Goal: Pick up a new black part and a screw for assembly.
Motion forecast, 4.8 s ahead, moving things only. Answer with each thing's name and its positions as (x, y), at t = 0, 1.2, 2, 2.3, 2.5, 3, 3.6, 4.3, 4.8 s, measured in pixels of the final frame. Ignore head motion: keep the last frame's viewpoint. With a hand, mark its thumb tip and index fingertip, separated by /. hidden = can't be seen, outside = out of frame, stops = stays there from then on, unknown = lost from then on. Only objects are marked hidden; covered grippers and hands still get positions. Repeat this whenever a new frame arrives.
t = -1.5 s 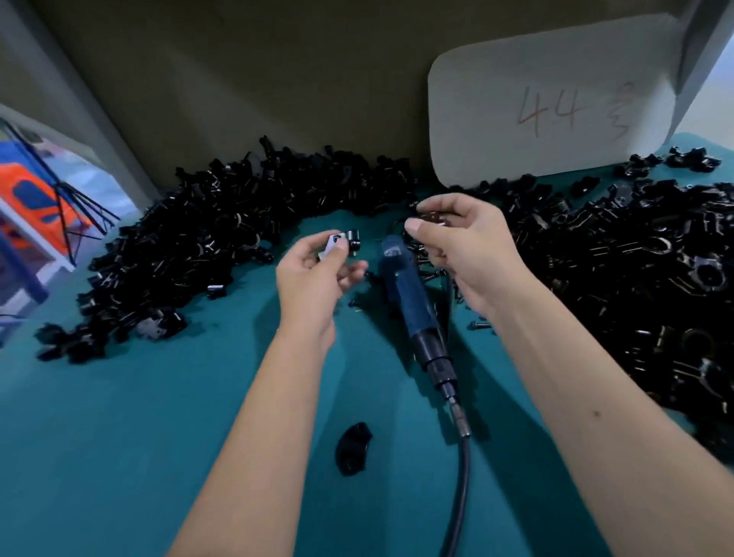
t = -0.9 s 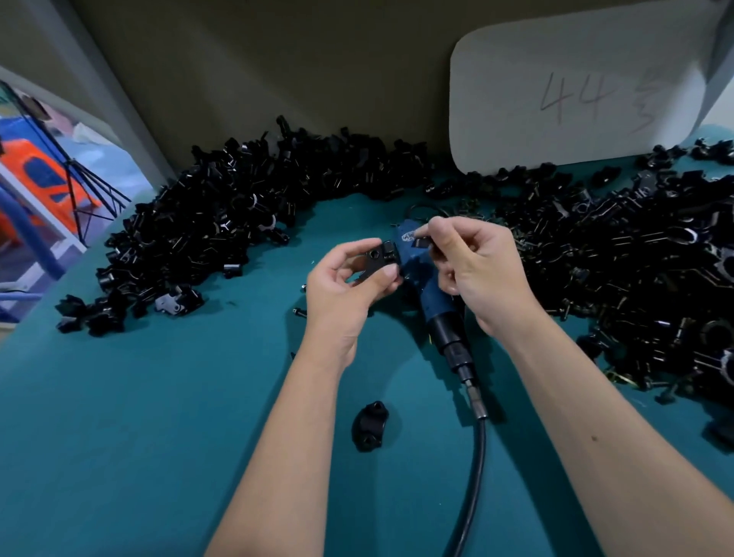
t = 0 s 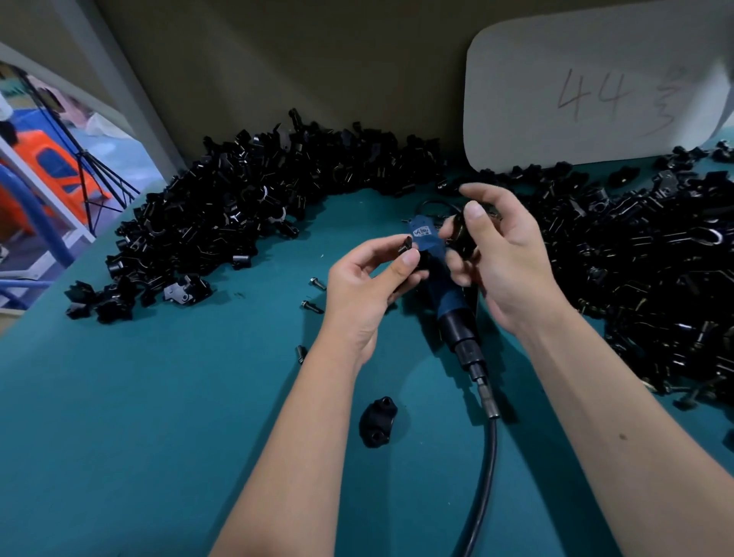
black clamp body: (404, 253) (407, 258) (410, 252) (404, 252) (401, 254) (404, 259) (430, 266) stops
black clamp cap: (462, 235) (425, 235) (422, 240) (416, 241) (415, 244) (419, 250) (451, 257) stops
left hand: (414, 257)/(411, 241) (415, 259)/(410, 242) (413, 254)/(413, 238) (408, 251)/(408, 237) (402, 250)/(404, 239) (408, 251)/(406, 245) (430, 252)/(444, 252) (430, 251)/(442, 250) (427, 250)/(435, 248)
right hand: (467, 209)/(458, 200) (439, 231)/(439, 226) (428, 248)/(420, 228) (424, 250)/(418, 232) (422, 256)/(416, 233) (416, 267)/(417, 240) (509, 311)/(505, 299) (526, 328)/(529, 304) (520, 253)/(514, 264)

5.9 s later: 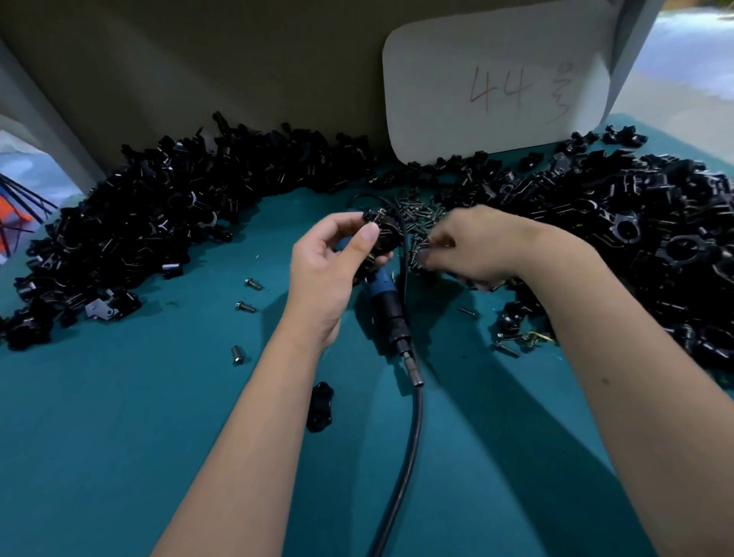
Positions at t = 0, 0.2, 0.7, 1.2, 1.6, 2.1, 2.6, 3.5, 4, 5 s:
black clamp body: (374, 241) (370, 241) (334, 255) (325, 250) (331, 244) (330, 248) (329, 246) (340, 242) (339, 246) (327, 246)
black clamp cap: (389, 233) (385, 236) (344, 241) (334, 238) (343, 231) (340, 236) (340, 233) (349, 233) hidden hidden
small metal screw: (380, 215) (373, 217) (328, 224) (321, 222) (324, 216) (328, 221) (324, 219) hidden hidden hidden
small metal screw: hidden hidden (364, 220) (343, 222) (352, 218) hidden hidden hidden hidden hidden
left hand: (370, 230)/(370, 225) (367, 235)/(369, 230) (339, 240)/(340, 240) (336, 241)/(336, 240) (339, 239)/(348, 235) (340, 243)/(347, 236) (338, 242)/(344, 236) (344, 237)/(338, 231) (347, 248)/(342, 240) (346, 246)/(331, 236)
right hand: (413, 254)/(449, 269) (466, 310)/(474, 305) (366, 210)/(361, 219) (350, 220)/(340, 223) (352, 213)/(334, 216) (343, 222)/(358, 226) (348, 212)/(338, 221) (349, 211)/(346, 220) (339, 218)/(346, 232) (341, 210)/(366, 257)

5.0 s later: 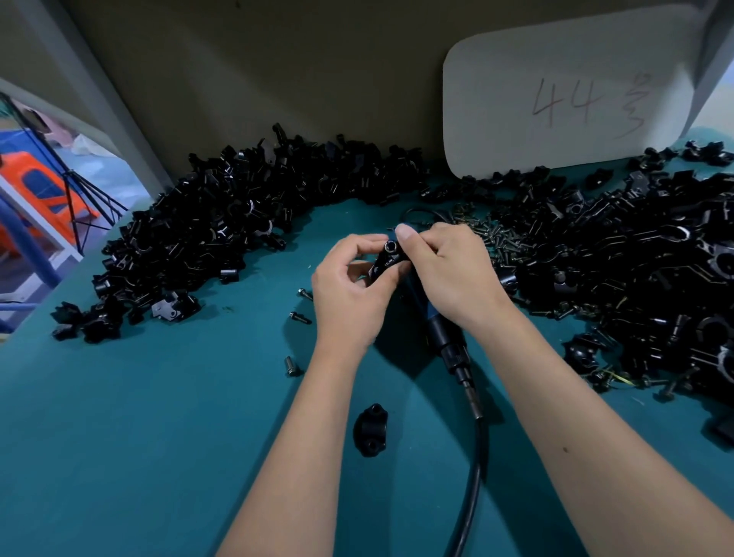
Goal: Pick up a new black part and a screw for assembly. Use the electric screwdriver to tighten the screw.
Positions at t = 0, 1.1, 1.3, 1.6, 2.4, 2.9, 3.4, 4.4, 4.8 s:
blue electric screwdriver: (436, 314) (436, 314) (436, 314) (434, 308) (512, 202) (565, 206) (563, 208) (550, 199) (547, 199)
black clamp body: (385, 262) (378, 267) (383, 268) (361, 282) (367, 279) (362, 282) (366, 282) stops
black clamp cap: hidden (391, 256) (395, 262) (369, 269) hidden hidden hidden hidden hidden
small metal screw: hidden hidden hidden (365, 250) (377, 273) (370, 273) stops
small metal screw: hidden hidden hidden (384, 265) (393, 292) (388, 294) (388, 297) hidden hidden
left hand: (404, 263)/(390, 252) (366, 229)/(385, 241) (382, 243)/(394, 258) (360, 251)/(371, 273) (388, 282)/(371, 293) (379, 282)/(357, 296) (384, 283)/(362, 298) (389, 281)/(369, 295) (388, 283)/(366, 294)
right hand: (402, 227)/(426, 277) (369, 263)/(397, 256) (369, 273)/(402, 267) (405, 244)/(436, 251) (502, 162)/(503, 181) (552, 158)/(555, 184) (546, 168)/(553, 187) (537, 162)/(546, 182) (535, 161)/(541, 181)

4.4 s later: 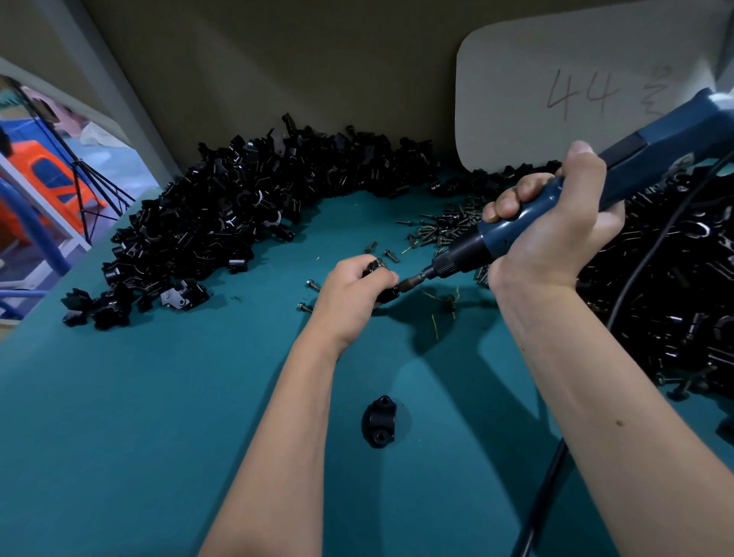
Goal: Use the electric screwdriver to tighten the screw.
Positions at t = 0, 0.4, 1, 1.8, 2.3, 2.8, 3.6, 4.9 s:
blue electric screwdriver: (568, 192) (565, 191) (562, 192) (557, 186) (564, 205) (565, 160) (555, 192) (563, 206)
small metal screw: (376, 264) (376, 264) (374, 262) (374, 262) (387, 264) (382, 262) (392, 273) hidden
left hand: (399, 274)/(378, 287) (398, 275)/(376, 286) (394, 273)/(375, 288) (396, 272)/(374, 285) (403, 266)/(379, 291) (395, 272)/(383, 291) (421, 283)/(375, 288) (425, 285)/(417, 273)
right hand: (556, 153)/(564, 174) (554, 152)/(560, 173) (551, 156)/(557, 174) (546, 149)/(551, 168) (561, 161)/(566, 182) (578, 97)/(564, 139) (562, 140)/(558, 171) (563, 156)/(559, 187)

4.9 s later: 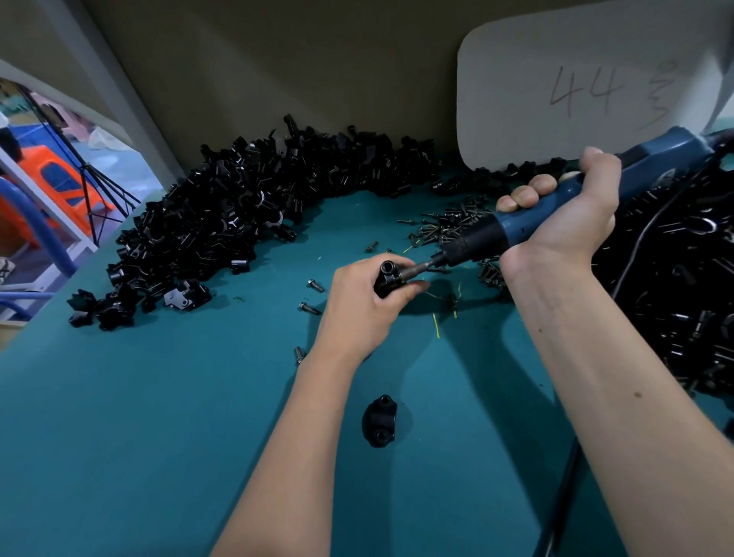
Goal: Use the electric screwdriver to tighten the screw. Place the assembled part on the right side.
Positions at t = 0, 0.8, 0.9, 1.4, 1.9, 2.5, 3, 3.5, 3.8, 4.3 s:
blue electric screwdriver: (564, 203) (557, 199) (558, 198) (555, 199) (556, 199) (580, 158) (451, 229) (420, 316) (438, 296) (438, 296)
black clamp body: (388, 279) (389, 281) (389, 279) (389, 280) (388, 279) (393, 275) (321, 265) (347, 271) (398, 258) hidden
black clamp cap: hidden hidden hidden hidden hidden hidden (329, 248) (349, 246) hidden hidden
left hand: (425, 284)/(418, 272) (426, 283)/(416, 272) (424, 283)/(416, 274) (421, 281)/(412, 273) (420, 279)/(408, 268) (435, 281)/(401, 294) (298, 242)/(324, 247) (328, 241)/(352, 248) (382, 222)/(405, 245) (625, 183)/(626, 187)
right hand: (563, 152)/(561, 184) (561, 151)/(560, 183) (564, 150)/(561, 184) (558, 153)/(554, 184) (552, 155)/(559, 176) (610, 83)/(583, 128) (426, 213)/(448, 202) (384, 264)/(417, 241) (392, 218)/(408, 248) (638, 158)/(689, 161)

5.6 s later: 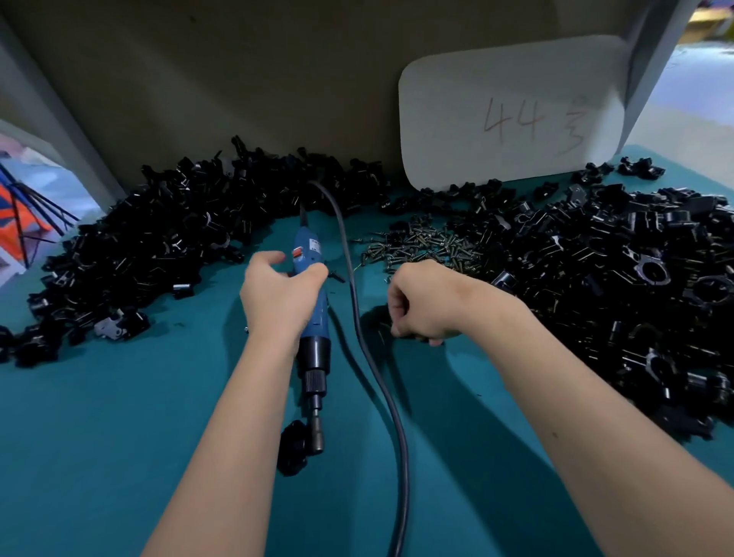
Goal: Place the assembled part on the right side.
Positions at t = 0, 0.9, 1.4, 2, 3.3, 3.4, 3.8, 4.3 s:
blue electric screwdriver: (314, 319) (260, 314) (248, 303) (283, 323) (329, 324) (332, 328) (342, 330) (349, 321)
left hand: (322, 272)/(290, 255) (261, 267)/(249, 271) (242, 258)/(230, 262) (283, 264)/(281, 282) (318, 267)/(306, 274) (322, 265)/(308, 269) (335, 267)/(312, 259) (294, 249)/(277, 255)
right hand: (405, 323)/(408, 328) (313, 319)/(295, 317) (312, 316)/(281, 297) (359, 266)/(372, 271) (365, 273)/(349, 242) (369, 269)/(360, 244) (381, 273)/(380, 261) (370, 233)/(350, 232)

